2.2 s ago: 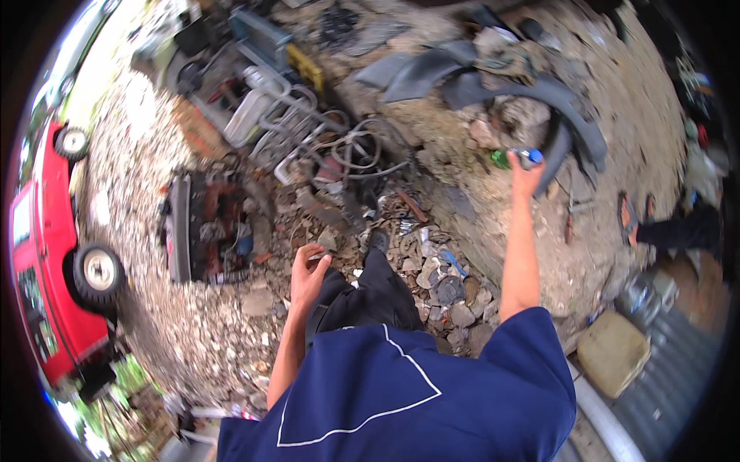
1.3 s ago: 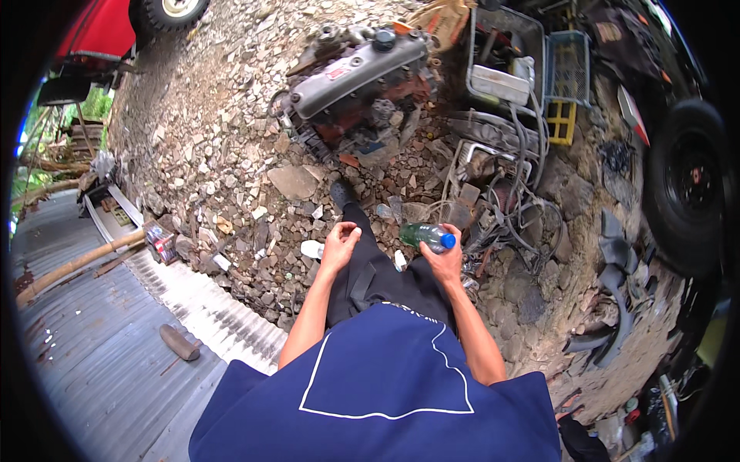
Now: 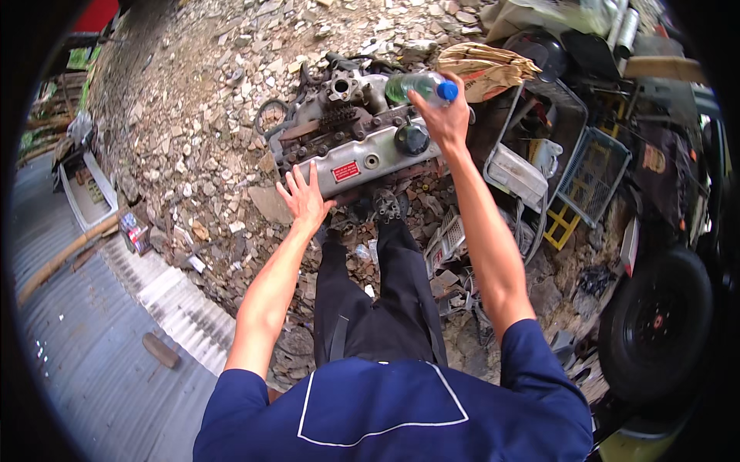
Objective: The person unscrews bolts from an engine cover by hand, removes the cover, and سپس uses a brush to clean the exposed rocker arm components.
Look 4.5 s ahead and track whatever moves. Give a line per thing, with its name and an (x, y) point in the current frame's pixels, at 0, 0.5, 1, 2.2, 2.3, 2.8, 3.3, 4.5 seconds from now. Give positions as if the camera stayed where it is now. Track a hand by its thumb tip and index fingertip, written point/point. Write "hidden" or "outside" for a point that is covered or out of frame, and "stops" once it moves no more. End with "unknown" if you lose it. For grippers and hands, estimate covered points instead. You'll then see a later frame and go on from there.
plastic bottle with blue cap and green liquid: (419, 90) (394, 92) (396, 96) (475, 209) (452, 209) (422, 188) (420, 191) (417, 198)
left hand: (331, 204)/(311, 161) (329, 207)/(314, 159) (328, 206)/(315, 157) (317, 206)/(304, 157) (317, 204)/(304, 156) (342, 184)/(344, 151) (364, 196)/(369, 177) (299, 177)/(284, 182)
right hand: (410, 96)/(441, 78) (389, 108)/(400, 71) (406, 108)/(424, 77) (469, 211)/(491, 208) (448, 211)/(467, 209) (417, 194)/(432, 190) (416, 198)/(429, 193) (429, 117)/(438, 116)

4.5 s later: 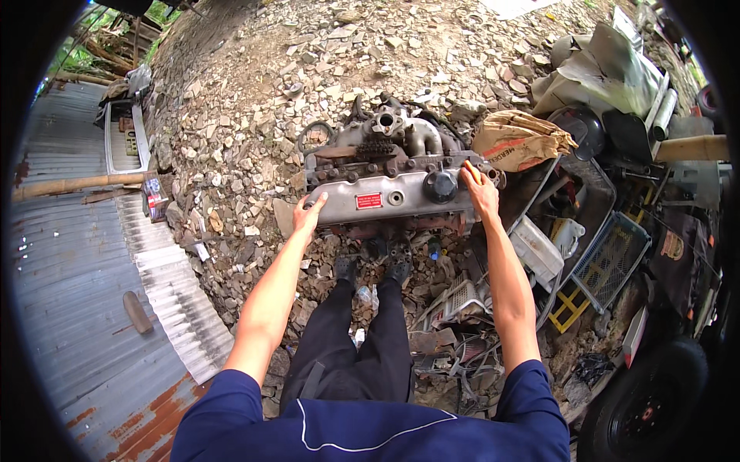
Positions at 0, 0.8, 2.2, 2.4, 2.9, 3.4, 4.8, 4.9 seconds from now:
silver engine valve cover: (395, 196) (394, 197) (358, 295) (330, 310) (292, 300) (319, 296) (357, 262) (358, 262)
small dark round sealing washer: (309, 204) (309, 209) hidden hidden hidden (273, 275) (319, 246) (319, 249)
left hand: (328, 195)/(312, 196) (319, 199)/(316, 193) (284, 287)/(291, 279) (264, 299)/(274, 291) (240, 277)/(249, 273) (275, 263)/(280, 262) (323, 243)/(323, 237) (324, 241)/(324, 236)
right hand: (466, 172)/(475, 174) (482, 165)/(487, 162) (452, 281)/(457, 275) (418, 304)/(426, 297) (357, 299)/(366, 298) (376, 300)/(383, 303) (398, 279)/(409, 276) (402, 280)/(411, 279)

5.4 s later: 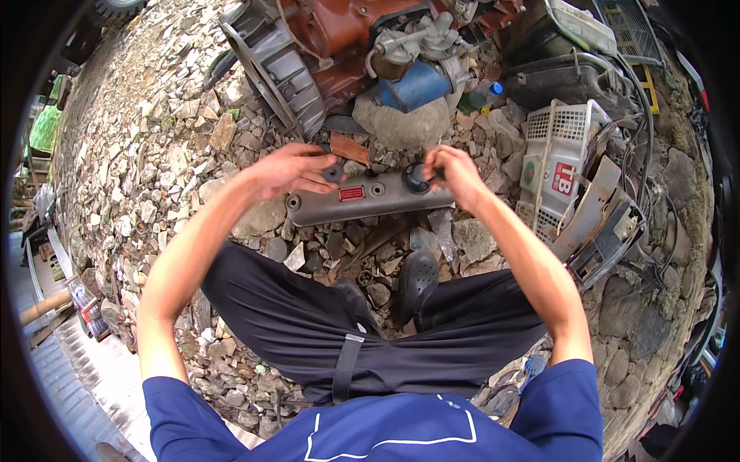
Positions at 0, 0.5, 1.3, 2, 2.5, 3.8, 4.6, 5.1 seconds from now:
silver engine valve cover: (370, 196) (370, 196) (376, 196) (378, 201) (375, 209) (368, 181) (369, 203) (366, 201)
left hand: (336, 155)/(335, 161) (372, 172)/(371, 177) (303, 189)/(290, 200) (296, 193)/(286, 206) (289, 193)/(286, 214) (283, 200)/(275, 201) (323, 222)/(312, 218) (356, 228)/(351, 223)
right hand: (440, 162)/(427, 161) (375, 188)/(376, 175) (453, 205)/(452, 199) (463, 192)/(478, 200) (461, 171)/(480, 189) (458, 164)/(465, 169) (457, 194)/(463, 198) (454, 192)/(460, 195)

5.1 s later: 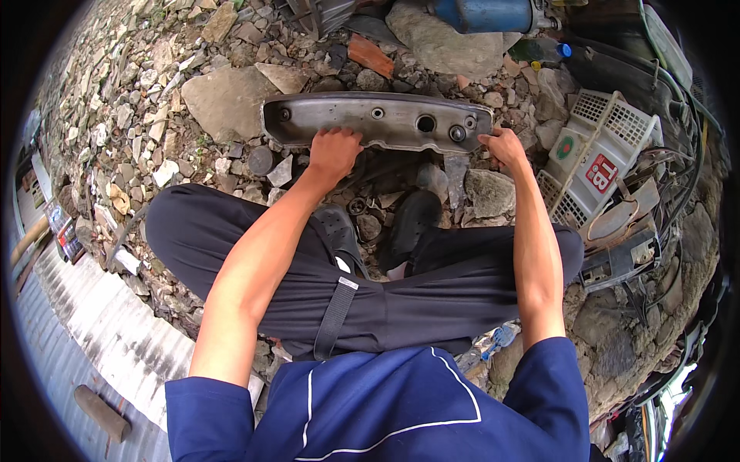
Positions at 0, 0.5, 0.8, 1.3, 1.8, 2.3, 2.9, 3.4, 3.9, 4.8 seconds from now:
silver engine valve cover: (378, 121) (380, 104) (378, 104) (375, 111) (380, 119) (372, 121) (369, 120) (373, 120) (374, 117) (451, 141)
left hand: (359, 149)/(354, 142) (364, 130)/(359, 122) (363, 131)/(357, 123) (349, 141)/(349, 132) (394, 117)/(394, 99) (431, 106)/(430, 97) (433, 102)/(429, 95) (417, 99)/(416, 93) (421, 103)/(417, 97) (561, 167)/(554, 164)
right hand: (481, 137)/(485, 143) (484, 111)/(493, 116) (488, 106)/(501, 108) (475, 99)/(483, 92) (476, 109)/(484, 101) (472, 111)/(481, 99) (475, 99)/(483, 99) (468, 108)/(474, 102) (481, 94)/(478, 106) (553, 187)/(563, 163)

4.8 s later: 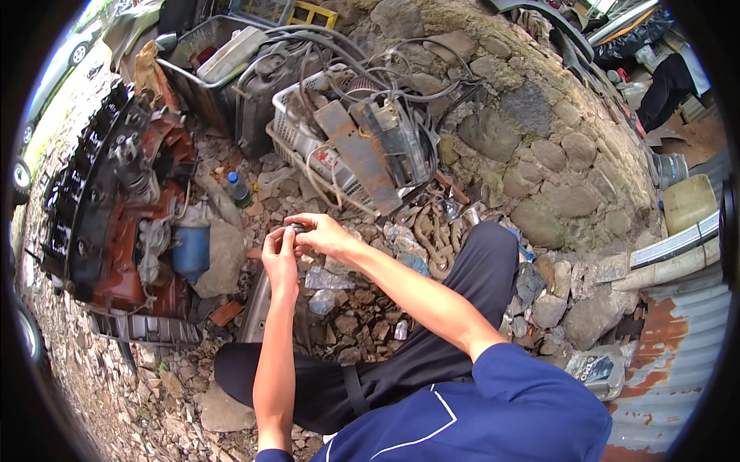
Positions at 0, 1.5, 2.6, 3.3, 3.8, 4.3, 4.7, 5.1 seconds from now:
left hand: (285, 227)/(288, 227) (547, 95)/(540, 67) (338, 62)/(330, 94) (499, 4)/(519, 57) (461, 99)/(454, 130) outside outside unknown
right hand: (295, 238)/(286, 221) (551, 56)/(553, 55) (433, 26)/(433, 32) (542, 48)/(536, 54) outside/(524, 2) outside outside outside

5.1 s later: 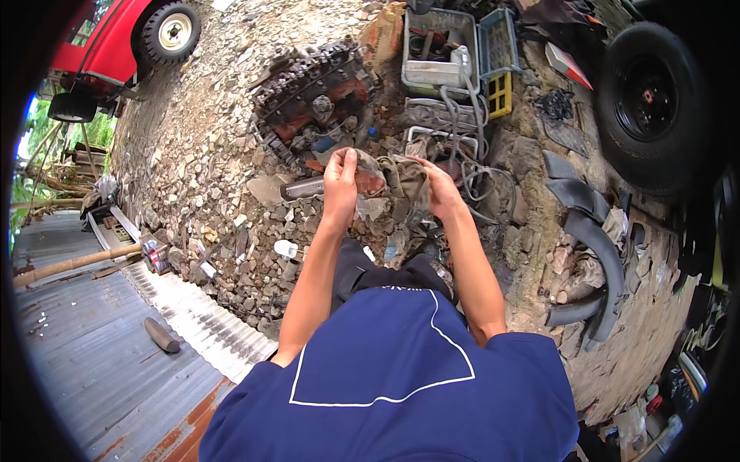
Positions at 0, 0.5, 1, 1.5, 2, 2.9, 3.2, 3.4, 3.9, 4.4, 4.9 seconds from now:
dirty olive-brown rag: (391, 179) (249, 152) (227, 158) (269, 149) (272, 166) (247, 165) (255, 172) (270, 172) (295, 155) (309, 164) (341, 168)
left hand: (351, 151)/(358, 153) (223, 154)/(228, 154) (269, 176)/(265, 164) (276, 165)/(276, 165) (276, 175)/(282, 174) (262, 190)/(260, 185) (267, 201)/(265, 192) (283, 195)/(285, 192) (303, 176)/(305, 184) (304, 181)/(308, 185) (309, 194)/(312, 198)
right hand: (419, 159)/(403, 156) (312, 132)/(313, 132) (259, 142)/(255, 142) (328, 125)/(327, 121) (288, 196)/(296, 185) (271, 192)/(285, 181) (276, 204)/(285, 199) (285, 202)/(292, 194) (312, 188)/(322, 180) (322, 190)/(327, 181) (355, 196)/(364, 190)

